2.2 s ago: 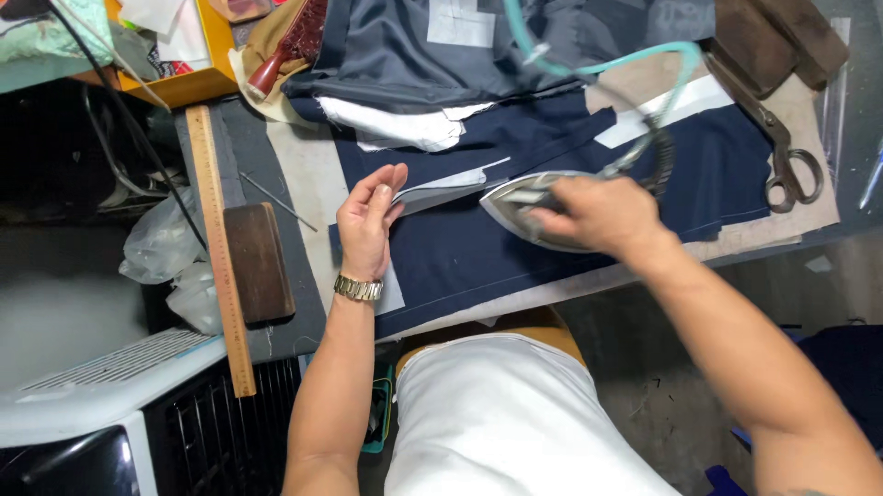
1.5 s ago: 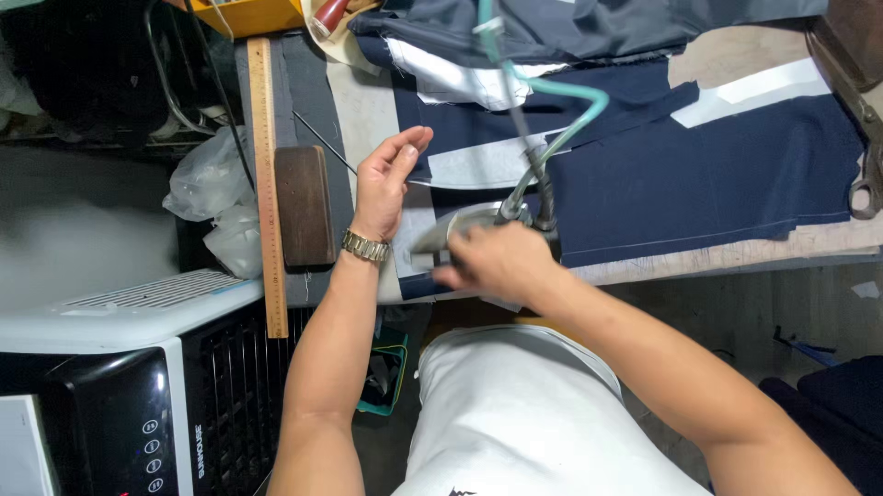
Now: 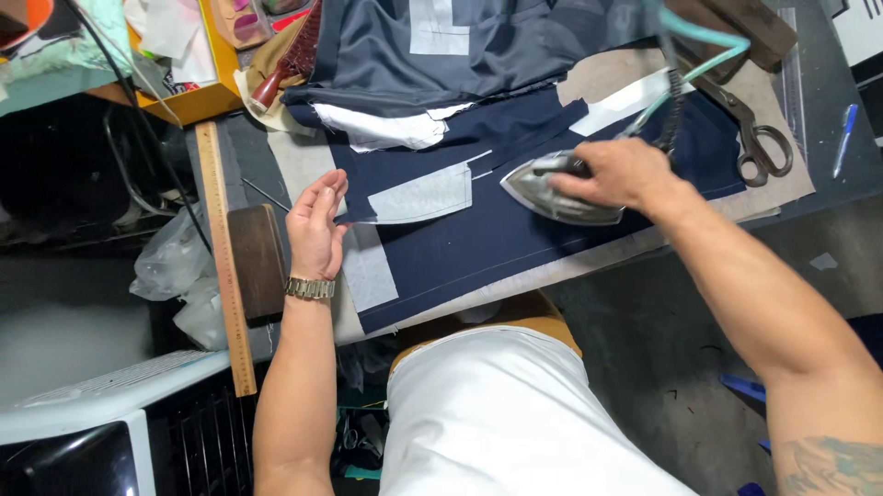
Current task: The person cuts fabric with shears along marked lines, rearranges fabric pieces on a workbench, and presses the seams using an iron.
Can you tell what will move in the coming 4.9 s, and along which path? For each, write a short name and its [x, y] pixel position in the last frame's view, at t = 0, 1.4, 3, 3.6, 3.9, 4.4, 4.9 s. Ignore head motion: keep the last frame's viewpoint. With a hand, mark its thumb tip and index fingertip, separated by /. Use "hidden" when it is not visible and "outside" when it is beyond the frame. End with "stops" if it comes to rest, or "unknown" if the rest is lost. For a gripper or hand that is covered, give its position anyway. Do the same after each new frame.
steam iron with teal hose: [566, 189] [726, 104] outside stops
small dark wooden clapper block: [258, 265] [519, 210] [471, 252] [465, 258] [426, 277] [326, 280] [321, 256]
long brown wooden block: [756, 28] [756, 28] [711, 9] [812, 2] stops
large tailor's shears: [745, 121] [745, 121] [745, 121] [771, 104] [806, 94] stops
navy fabric panel with white interfacing: [517, 207] [535, 199] stops
left hand: [332, 189]/[335, 173] [528, 241]/[522, 220] [494, 258]/[464, 271] [491, 276]/[459, 277] [445, 290]/[417, 292] [412, 247]/[391, 229] [349, 269]/[311, 259]
right hand: [551, 187]/[579, 173] [749, 32]/[767, 53] [708, 41]/outside [766, 91]/[778, 81] [744, 101]/[744, 88] [673, 131]/[680, 107] [718, 116]/[729, 99]

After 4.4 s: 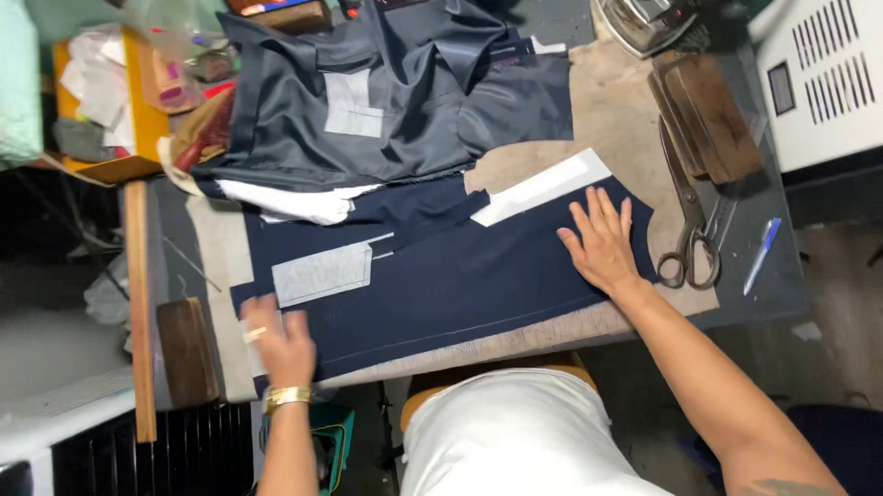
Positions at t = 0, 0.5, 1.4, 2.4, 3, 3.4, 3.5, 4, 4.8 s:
steam iron with teal hose: [646, 19] [646, 19] [646, 19] [607, 157] [447, 296] [509, 236] [528, 218] [460, 297] [574, 208]
small dark wooden clapper block: [186, 351] [186, 328] [629, 216] [359, 313] [348, 314] [351, 315] stops
left hand: [293, 316]/[271, 299] [225, 335]/[186, 324] [606, 245]/[601, 237] [386, 330]/[363, 320] [374, 333]/[349, 321] stops
right hand: [559, 230]/[573, 204] [602, 221]/[616, 205] [664, 4]/outside [604, 110]/[630, 129] [421, 335]/[447, 312] [482, 242]/[518, 229] [504, 222]/[539, 207] [434, 337]/[459, 312] [545, 198]/[564, 195]

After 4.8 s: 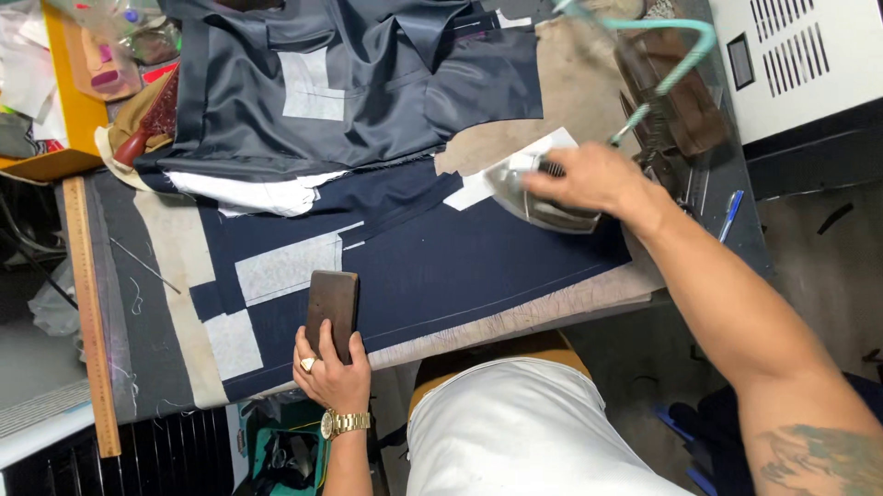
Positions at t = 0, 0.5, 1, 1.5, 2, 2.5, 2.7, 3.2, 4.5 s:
steam iron with teal hose: [549, 193] [570, 244] [633, 158] outside outside outside stops
small dark wooden clapper block: [331, 314] [367, 311] [552, 292] [504, 212] [456, 287] [344, 330] [173, 384] [149, 366] [149, 366]
left hand: [351, 332]/[327, 323] [385, 332]/[361, 319] [542, 315]/[543, 288] [522, 239]/[500, 218] [480, 306]/[453, 292] [370, 351]/[342, 339] [214, 384]/[173, 388] [266, 320]/[243, 304] [338, 268]/[319, 241]
right hand: [520, 184]/[539, 179] [545, 237]/[581, 245] [618, 102]/[652, 136] outside [631, 9]/outside [593, 174]/[588, 161] [571, 222]/[567, 211] [496, 259]/[498, 249] [513, 280]/[527, 257]

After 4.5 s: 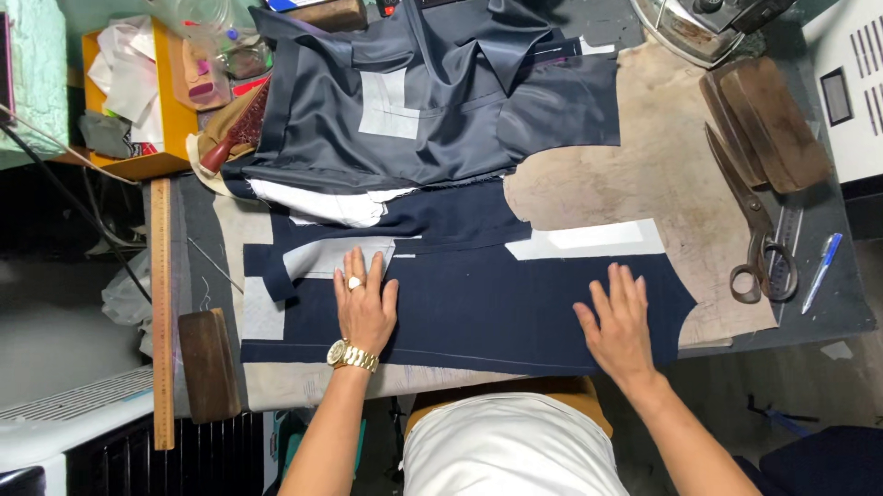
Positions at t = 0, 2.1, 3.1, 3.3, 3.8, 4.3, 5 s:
right hand: [576, 307]/[591, 284] [627, 266]/[634, 249] [629, 275]/[633, 260] [613, 283]/[614, 267] [596, 292]/[594, 266] [594, 295]/[596, 267] [660, 219]/[665, 212]

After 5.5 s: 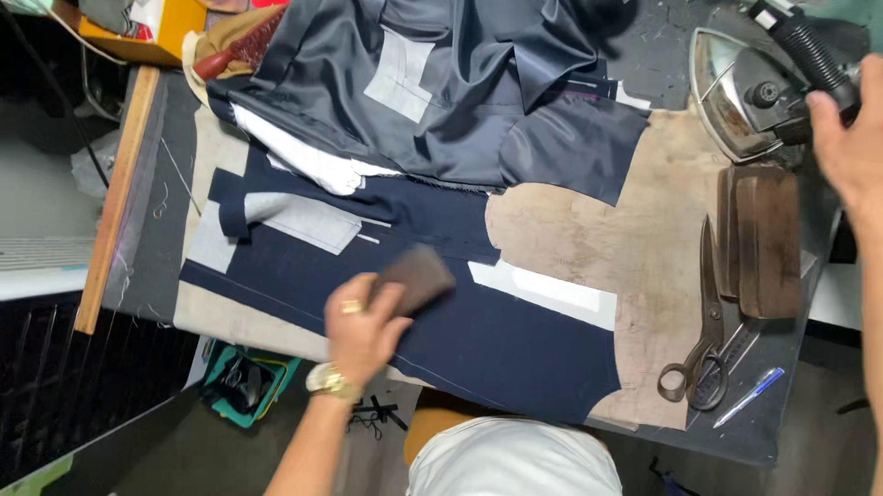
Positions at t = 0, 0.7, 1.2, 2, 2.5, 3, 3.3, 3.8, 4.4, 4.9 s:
steam iron with teal hose: [759, 94] [753, 91] [655, 232] [462, 262] [458, 272] stops
small dark wooden clapper block: [410, 284] [402, 278] [401, 259] [367, 272] stops
left hand: [405, 317]/[394, 287] [418, 308]/[396, 289] [405, 288]/[393, 260] [374, 301]/[361, 274] stops
right hand: [809, 97]/[842, 79] [764, 48]/[791, 6] [680, 186]/[685, 212] [444, 227]/[483, 242] [440, 234]/[478, 250] [438, 234]/[472, 255] [433, 240]/[469, 258] [437, 230]/[472, 250] stops

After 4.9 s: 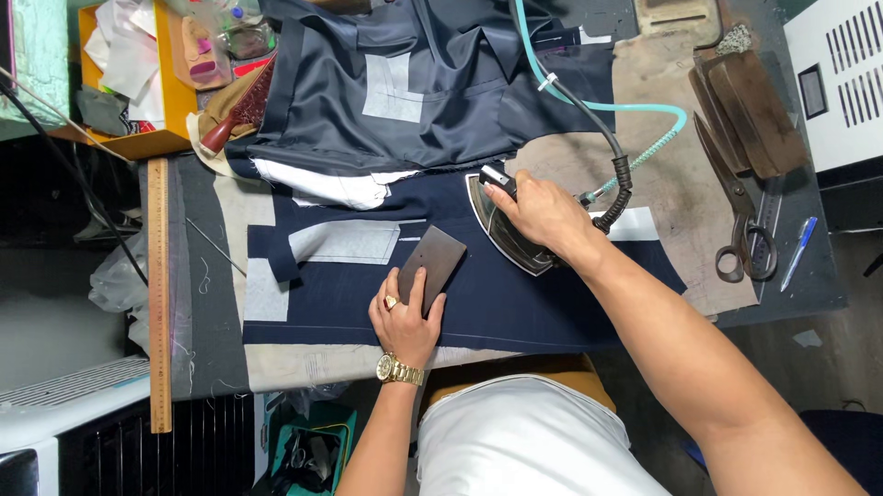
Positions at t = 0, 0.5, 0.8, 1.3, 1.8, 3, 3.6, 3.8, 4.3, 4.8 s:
steam iron with teal hose: [520, 220] [520, 220] [520, 219] [520, 219] [521, 218] outside outside outside stops
small dark wooden clapper block: [430, 267] [430, 267] [430, 266] [430, 266] [432, 263] [503, 201] [537, 200] [541, 199] [538, 207] [532, 208]
left hand: [442, 293]/[422, 270] [442, 293]/[423, 271] [442, 293]/[423, 270] [443, 292]/[423, 270] [444, 291]/[425, 268] [521, 229]/[497, 207] [524, 229]/[527, 184] [532, 227]/[529, 187] [513, 244]/[519, 222] [507, 245]/[515, 227]
right hand: [489, 189]/[521, 201] [491, 187]/[521, 200] [490, 188]/[521, 200] [492, 185]/[522, 199] [492, 187]/[524, 199] outside [715, 7]/outside [705, 79]/[713, 49] [687, 264]/[694, 243] [686, 263]/[695, 246]

